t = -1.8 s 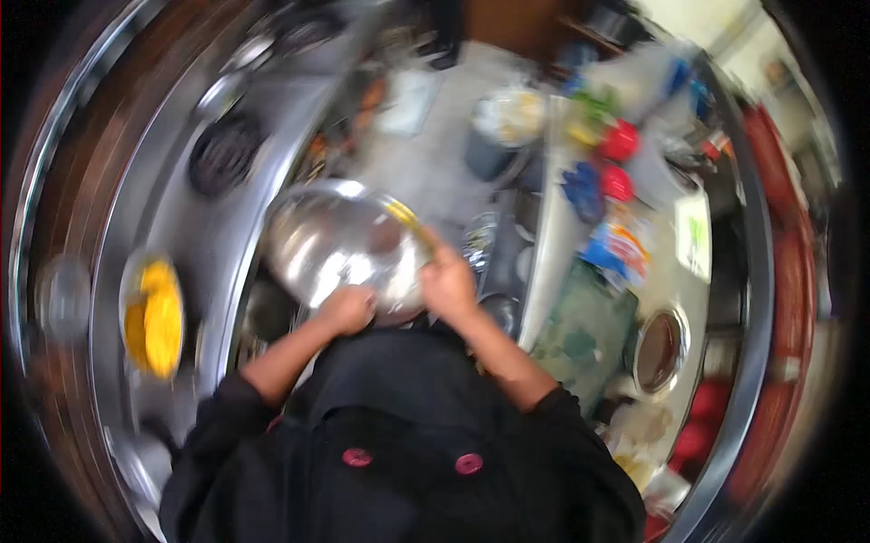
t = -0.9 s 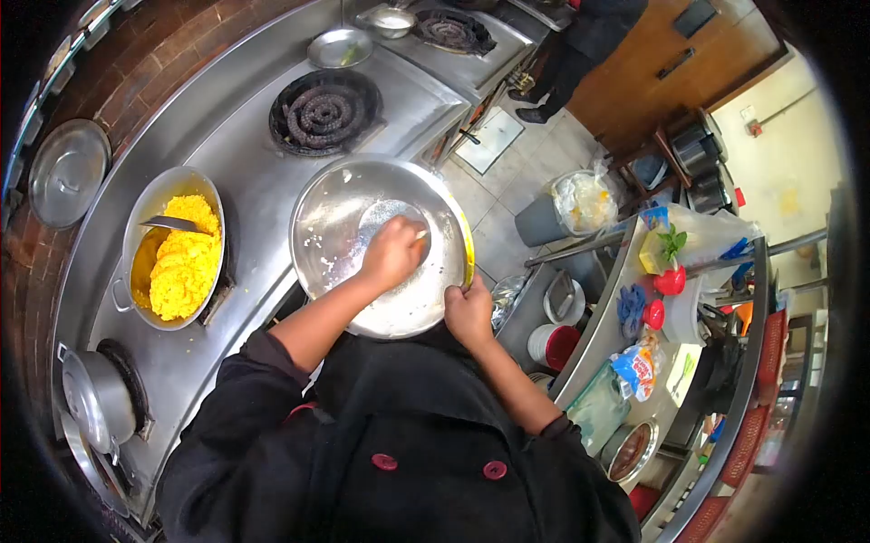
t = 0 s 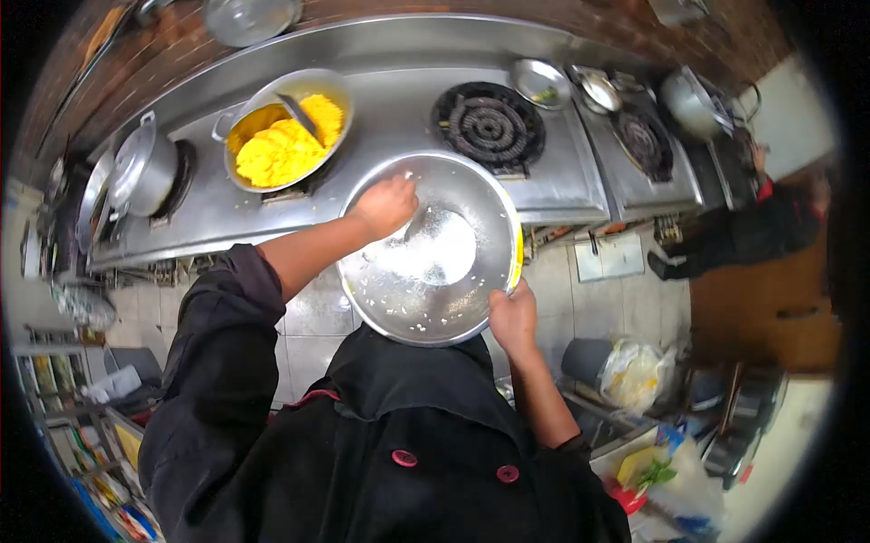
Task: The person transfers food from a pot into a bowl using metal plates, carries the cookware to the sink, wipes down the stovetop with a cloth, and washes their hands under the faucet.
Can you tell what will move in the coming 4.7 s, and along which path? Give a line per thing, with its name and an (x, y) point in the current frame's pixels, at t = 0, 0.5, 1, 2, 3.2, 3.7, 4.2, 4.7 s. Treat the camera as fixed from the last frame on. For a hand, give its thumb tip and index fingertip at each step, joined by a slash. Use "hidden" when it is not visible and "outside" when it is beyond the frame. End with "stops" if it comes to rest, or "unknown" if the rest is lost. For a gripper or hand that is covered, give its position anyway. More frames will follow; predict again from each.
steel mixing bowl: (430, 248) (420, 182) (425, 149) (408, 139) stops
round metal plate: (299, 118) (299, 118) (299, 118) (267, 106) (255, 122) (244, 117) (293, 89) (400, 88)
round metal plate: hidden hidden hidden (287, 83) (294, 112) (287, 114) (342, 89) (438, 117)
mound of yellow rice: (285, 147) (285, 147) (285, 147) (285, 147) (283, 132) (275, 128) (325, 108) (402, 133)
left hand: (405, 204)/(404, 197) (219, 229)/(227, 222) (95, 246)/(99, 228) (245, 106)/(255, 92) (248, 124)/(261, 118) (241, 119)/(255, 111) (287, 85)/(305, 77) (371, 83)/(382, 73)
right hand: (501, 288)/(500, 276) (462, 222)/(464, 208) (448, 187)/(449, 184) (298, 86)/(306, 74) (289, 114)/(310, 99) (282, 114)/(304, 102) (339, 87)/(363, 80) (441, 117)/(452, 117)

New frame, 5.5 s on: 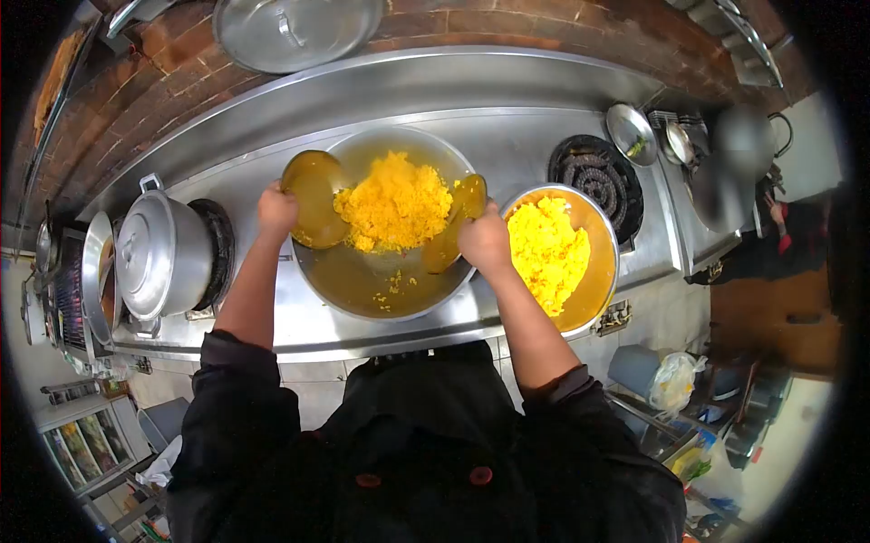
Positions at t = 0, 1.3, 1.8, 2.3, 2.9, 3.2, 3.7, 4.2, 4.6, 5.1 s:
round metal plate: (315, 200) (538, 213) (505, 213) (310, 217) (352, 226) (488, 222) (589, 265) (515, 246) (367, 184) (367, 232)
round metal plate: (457, 221) (589, 280) (644, 288) (458, 229) (422, 240) (548, 256) (603, 283) (614, 272) (419, 159) (414, 213)
left hand: (288, 187)/(288, 183) (509, 215)/(516, 194) (470, 191)/(475, 173) (282, 207)/(282, 194) (324, 220)/(325, 206) (448, 229)/(453, 197) (571, 265)/(582, 231) (475, 243)/(476, 210) (349, 206)/(349, 180) (346, 257)/(353, 225)
right hand: (474, 217)/(486, 195) (606, 279)/(609, 252) (669, 303)/(678, 277) (479, 224)/(486, 197) (442, 243)/(452, 214) (567, 273)/(583, 234) (608, 307)/(632, 275) (636, 298)/(657, 258) (463, 182)/(446, 146) (443, 227)/(427, 199)

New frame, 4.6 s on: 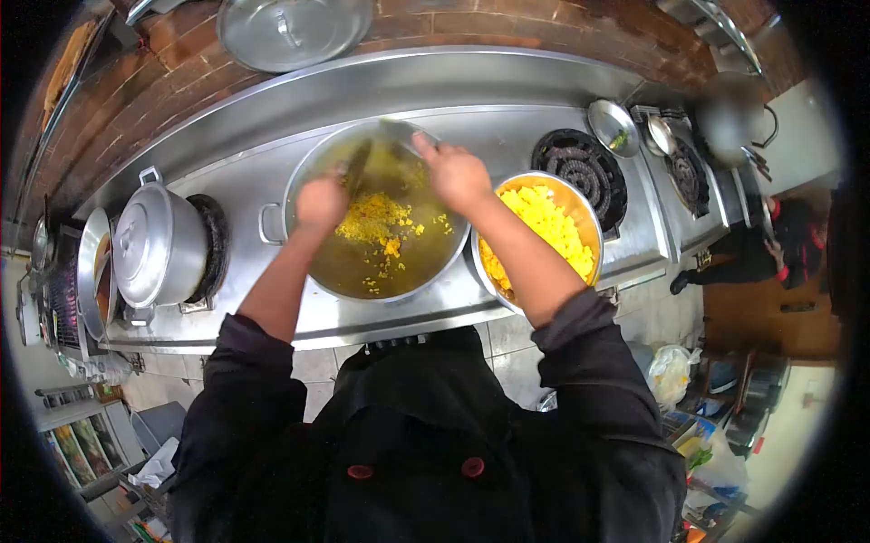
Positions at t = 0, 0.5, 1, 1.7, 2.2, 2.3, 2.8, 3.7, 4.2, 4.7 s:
round metal plate: (356, 171) (356, 213) (361, 227) (582, 244) (567, 254) (522, 231) (343, 218) hidden hidden hidden
round metal plate: (404, 144) (400, 196) (418, 238) (600, 266) (608, 278) (597, 286) (434, 298) hidden hidden hidden
left hand: (339, 192)/(339, 168) (336, 237)/(343, 207) (343, 237)/(347, 222) (562, 251)/(578, 212) (543, 258)/(550, 224) (487, 234)/(492, 212) (314, 212)/(312, 196) (572, 407)/(582, 384) unknown
right hand: (445, 165)/(429, 132) (427, 208)/(412, 182) (435, 250)/(451, 227) (586, 300)/(623, 273) (607, 305)/(633, 277) (606, 308)/(629, 282) (468, 329)/(482, 298) unknown

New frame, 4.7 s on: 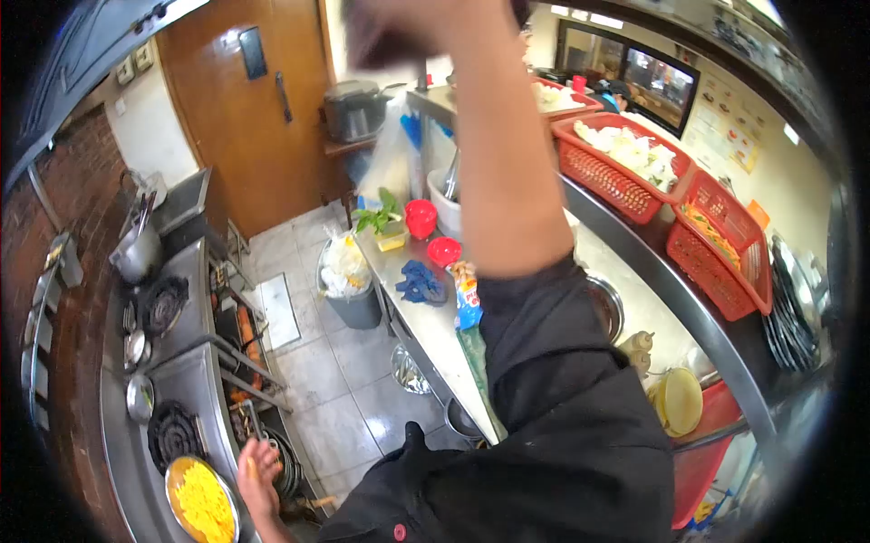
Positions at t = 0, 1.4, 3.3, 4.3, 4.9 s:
wide open aluminum pot: hidden outside (203, 168) (192, 238) (191, 233)
round metal plate: hidden outside (191, 184) (186, 253) (183, 249)
round metal plate: hidden outside (213, 170) (195, 237) (194, 233)
dark maroon cloth pot holder: (401, 33) outside (204, 190) (217, 245) (188, 190)
left hand: (247, 453)/(253, 438) outside (196, 187)/(197, 187) (212, 251)/(209, 252) (185, 189)/(187, 195)
right hand: outside (386, 441)/(390, 439) (331, 218)/(334, 221) (224, 167)/(227, 169) (144, 204)/(143, 211)

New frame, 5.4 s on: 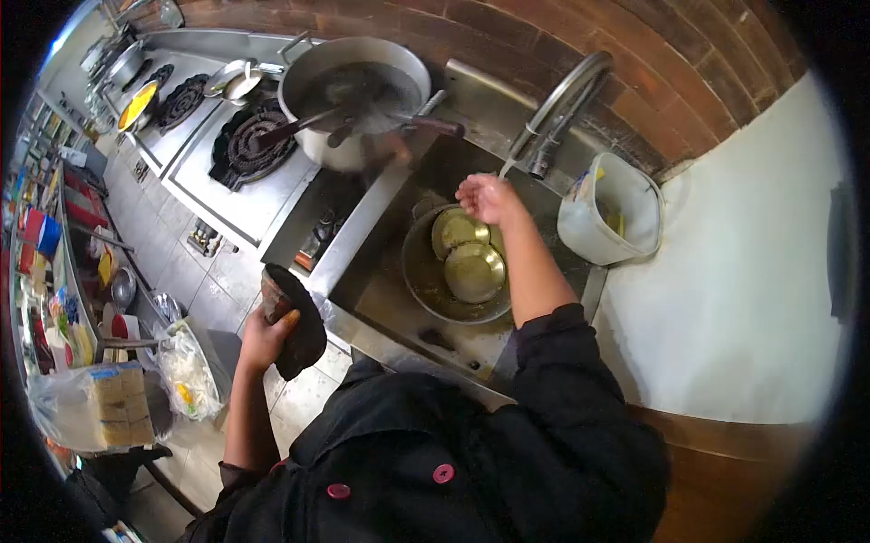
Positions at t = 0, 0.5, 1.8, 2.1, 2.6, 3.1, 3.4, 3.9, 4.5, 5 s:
dark maroon cloth pot holder: (294, 320) (255, 322) (241, 350) (240, 352) (243, 370) (270, 431) (290, 457) (266, 445) (156, 338) (101, 285)
left hand: (294, 312)/(291, 305) (255, 308)/(252, 303) (235, 333)/(233, 328) (234, 334)/(232, 330) (237, 350)/(237, 350) (265, 413)/(263, 418) (283, 442)/(286, 449) (266, 428)/(270, 436) (164, 336)/(165, 335) (106, 286)/(107, 288)
right hand: (475, 169)/(466, 177) (481, 173)/(472, 180) (497, 159)/(485, 166) (490, 162)/(480, 167) (507, 155)/(497, 156) (523, 151)/(522, 150) (531, 156)/(526, 157) (497, 200)/(496, 207) (192, 256)/(199, 260) (141, 203)/(145, 205)

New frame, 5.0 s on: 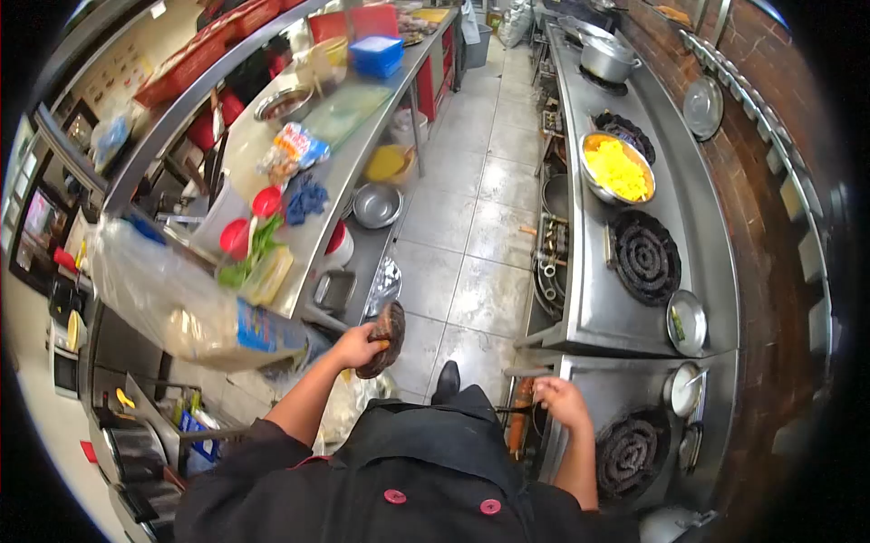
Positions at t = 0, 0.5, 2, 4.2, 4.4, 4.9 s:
steel mixing bowl: (617, 168) (617, 168) (576, 110) (241, 93) (252, 78) (285, 39)
mound of yellow rice: (617, 168) (617, 168) (573, 107) (242, 93) (253, 78) (285, 38)
dark maroon cloth pot holder: (382, 339) (333, 130) (333, 100) stops
left hand: (384, 341)/(381, 328) (330, 137)/(330, 121) (537, 97)/(538, 101) (228, 125)/(224, 132) (232, 104)/(231, 111) (276, 63)/(268, 66)
right hand: (539, 385)/(536, 383) (567, 192)/(562, 195) (614, 129)/(615, 131) (466, 60)/(465, 66) (544, 88)/(542, 92) (575, 120)/(574, 122)

